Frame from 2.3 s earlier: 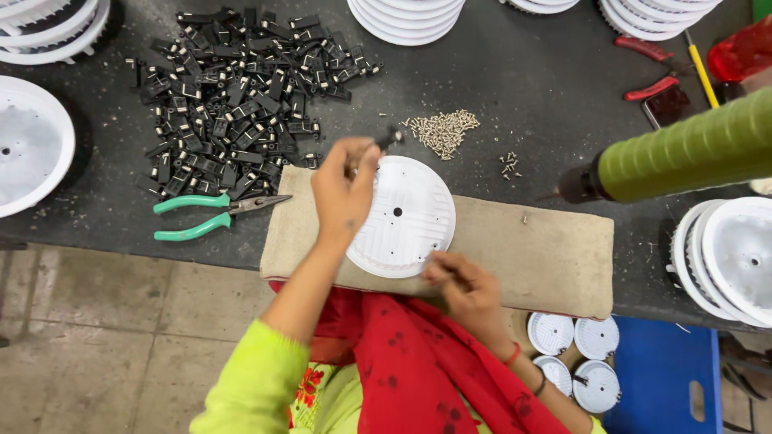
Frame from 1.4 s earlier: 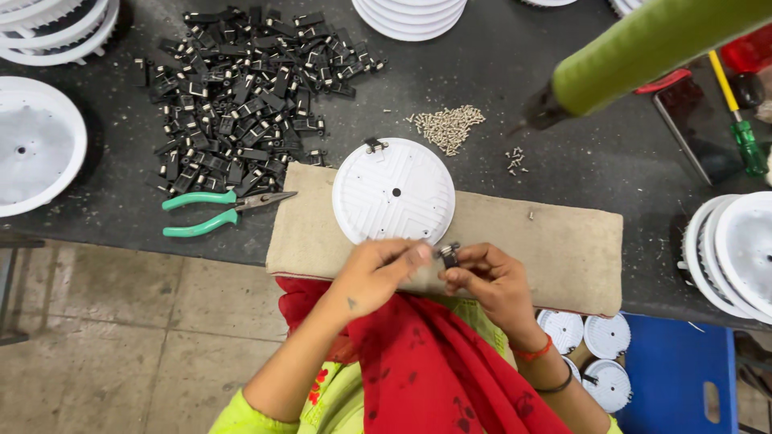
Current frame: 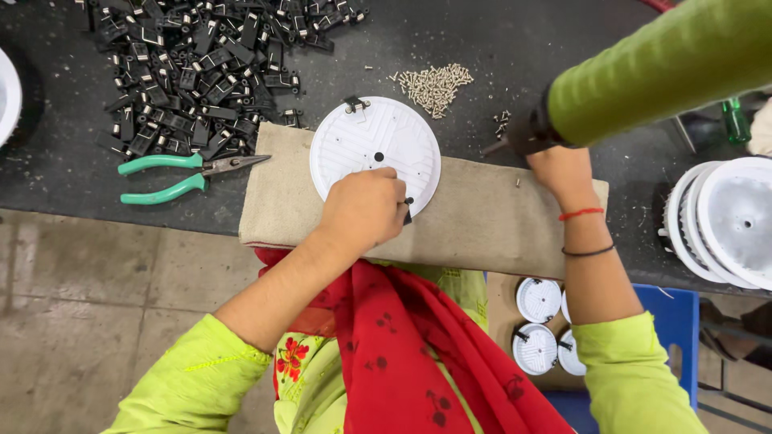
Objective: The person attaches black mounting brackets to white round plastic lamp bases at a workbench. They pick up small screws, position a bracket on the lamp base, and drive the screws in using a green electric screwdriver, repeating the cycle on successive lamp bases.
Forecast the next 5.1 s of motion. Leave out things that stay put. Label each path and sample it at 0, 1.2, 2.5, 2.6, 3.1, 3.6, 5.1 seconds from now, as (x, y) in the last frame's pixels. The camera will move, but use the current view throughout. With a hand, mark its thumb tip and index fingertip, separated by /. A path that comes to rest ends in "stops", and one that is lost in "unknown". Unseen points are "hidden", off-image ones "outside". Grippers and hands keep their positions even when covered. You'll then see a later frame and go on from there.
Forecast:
green electric screwdriver: (651, 75) (651, 75) (579, 150) (574, 153) (556, 158) (553, 171) (651, 17)
black mounting bracket: (407, 210) (421, 201) stops
left hand: (400, 207)/(392, 206) (407, 207)/(406, 202) (416, 204)/(415, 202) (416, 204)/(415, 203) (415, 203)/(416, 203) (422, 210)/(419, 210) (423, 220)/(403, 171)
right hand: (516, 124)/(521, 109) (433, 209)/(425, 200) (755, 198)/(607, 126) (733, 213)/(592, 136) (698, 200)/(553, 147) (682, 214)/(542, 165) (512, 142)/(512, 134)

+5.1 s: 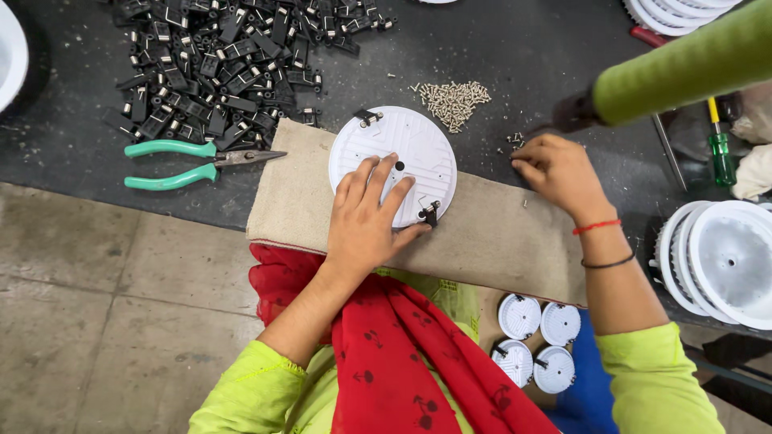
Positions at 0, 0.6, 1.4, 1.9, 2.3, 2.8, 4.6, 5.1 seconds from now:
green electric screwdriver: (669, 75) (669, 75) (669, 75) (664, 85) (607, 198) (598, 208) (657, 71) (657, 71)
white round lamp base: (394, 168) (397, 165) (387, 170) (390, 169) (399, 167) (402, 166) (715, 253) (717, 267)
left hand: (423, 230)/(409, 180) (422, 228)/(415, 177) (399, 230)/(397, 183) (417, 226)/(396, 181) (433, 227)/(413, 179) (438, 229)/(420, 177) (426, 275)/(436, 250) (380, 244)/(385, 229)
right hand: (515, 163)/(515, 155) (432, 216)/(430, 206) (404, 231)/(411, 219) (660, 45)/(712, 35) (525, 186)/(553, 170) (524, 196)/(551, 182) (762, 284)/outside (750, 265)/outside

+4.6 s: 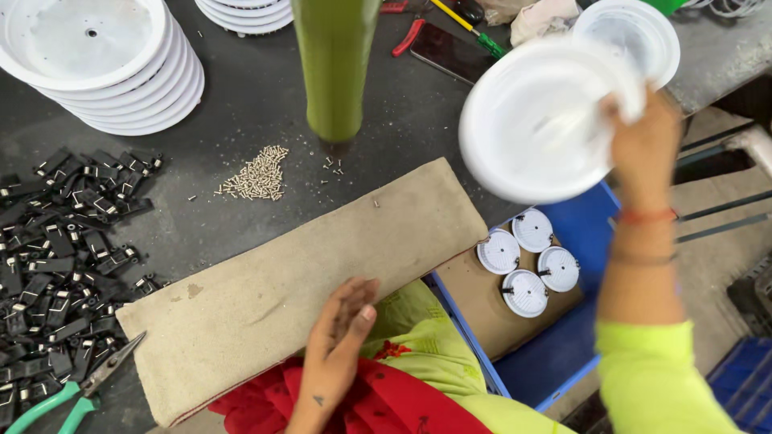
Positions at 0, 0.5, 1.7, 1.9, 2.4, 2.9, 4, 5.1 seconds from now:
green electric screwdriver: (334, 66) (334, 66) (334, 66) (334, 66) (334, 66) (334, 66) (414, 132) (409, 181)
white round lamp base: (550, 118) (571, 121) (562, 122) stops
white round lamp base: (84, 31) (84, 31) (84, 31) (84, 31) (84, 31) (82, 24) (278, 275) (258, 265)
left hand: (363, 311)/(361, 282) (313, 315)/(312, 297) (301, 303)/(293, 292) (300, 305)/(292, 295) (163, 165)/(135, 144) (106, 19)/outside (347, 292)/(302, 250) (342, 276)/(297, 240)
right hand: (601, 112)/(602, 99) (591, 99)/(605, 84) (407, 58)/(425, 58) (408, 58)/(428, 58) (369, 166)/(372, 155) (385, 209)/(385, 205) (362, 132)/(357, 89) (352, 220)/(362, 190)

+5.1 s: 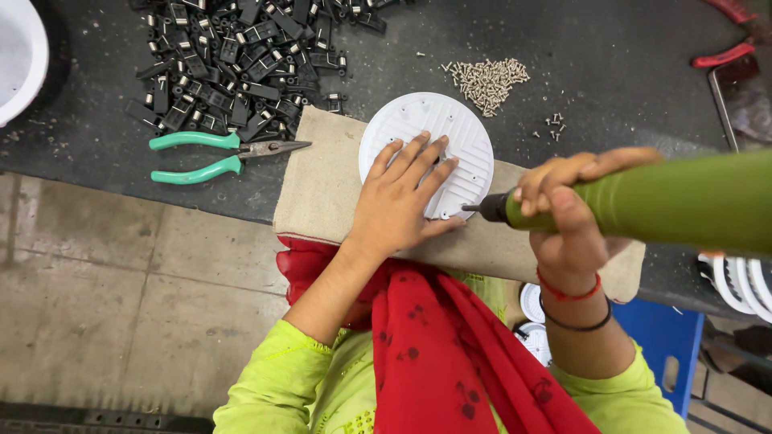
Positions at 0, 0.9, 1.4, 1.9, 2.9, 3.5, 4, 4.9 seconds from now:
green electric screwdriver: (639, 200) (694, 152) (731, 62) stops
white round lamp base: (427, 158) (433, 161) (417, 150) (415, 141) stops
black mounting bracket: hidden hidden (336, 66) (427, 219) (434, 227) (431, 247) (438, 220) (437, 199)
left hand: (458, 221)/(452, 159) (346, 103)/(327, 83) (344, 78)/(334, 56) (419, 224)/(419, 209) (412, 215)/(419, 226) (428, 229)/(429, 239) (435, 216)/(419, 212) (436, 196)/(425, 194)
right hand: (559, 192)/(595, 173) (512, 184)/(542, 153) (428, 205)/(435, 186) (441, 224)/(438, 212) (446, 235)/(437, 238) (445, 254)/(445, 259) (441, 230)/(451, 234) (497, 111)/(494, 102)

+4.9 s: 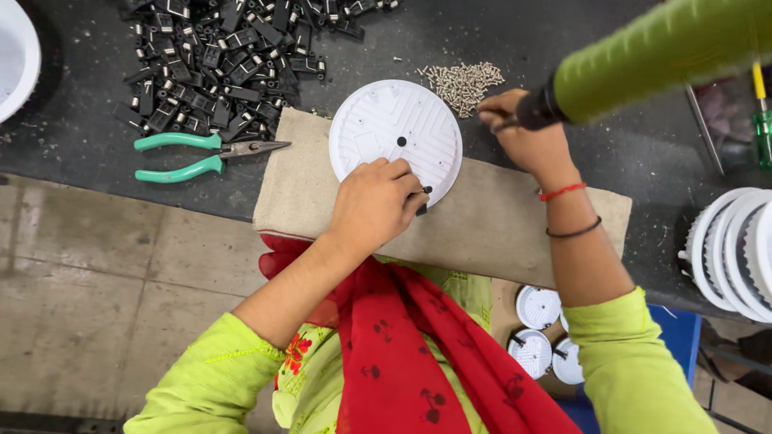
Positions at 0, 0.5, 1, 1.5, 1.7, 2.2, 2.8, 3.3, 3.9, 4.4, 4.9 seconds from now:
green electric screwdriver: (645, 60) (645, 60) (645, 60) (645, 60) (662, 8) (608, 152) (583, 170) (573, 167) (688, 110) (649, 72) (649, 72)
black mounting bracket: (423, 201) (428, 201) (430, 198) (433, 196) (433, 195) (440, 192) (441, 193) (441, 195) (434, 199) (442, 203) (445, 195)
left hand: (422, 199)/(411, 197) (426, 200)/(415, 198) (429, 198)/(415, 196) (431, 199)/(416, 195) (431, 197)/(416, 195) (437, 203)/(422, 199) (440, 202)/(423, 199) (434, 211)/(427, 192) (432, 215)/(416, 173) (442, 220)/(418, 153) (446, 211)/(422, 146)
right hand: (482, 116)/(479, 108) (482, 124)/(482, 116) (445, 191)/(447, 180) (465, 195)/(453, 181) (630, 113)/(658, 74) (596, 127)/(634, 98) (554, 156)/(598, 124) (538, 159)/(583, 125) (658, 166)/(583, 114) (471, 98)/(481, 96) (480, 100)/(484, 92)

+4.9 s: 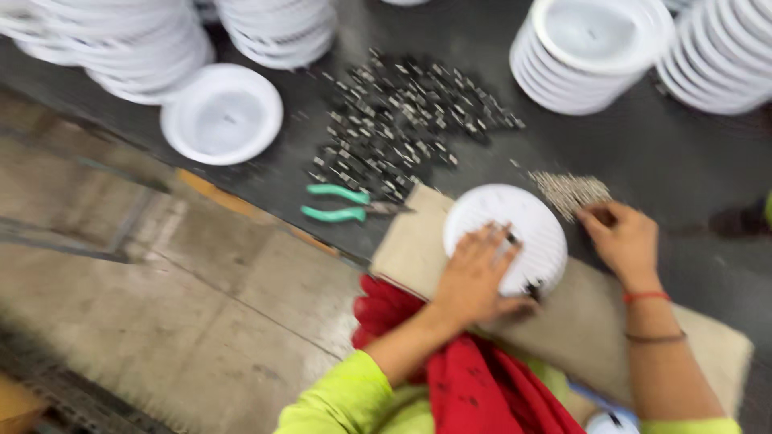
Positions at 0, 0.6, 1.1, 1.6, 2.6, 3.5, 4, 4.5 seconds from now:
green electric screwdriver: (750, 219) (750, 219) (750, 219) (724, 262) (685, 327) (769, 283) outside (757, 317)
white round lamp base: (505, 241) (502, 242) (504, 241) (506, 241) (509, 244) (505, 239) (490, 275) (500, 260)
left hand: (531, 305)/(519, 240) (519, 305)/(518, 246) (517, 303)/(518, 245) (532, 308)/(519, 245) (542, 310)/(524, 249) (553, 325)/(540, 285) (461, 271)/(458, 247) (515, 198)/(519, 187)
right hand: (579, 211)/(584, 205) (529, 298)/(530, 286) (533, 302)/(530, 292) unknown

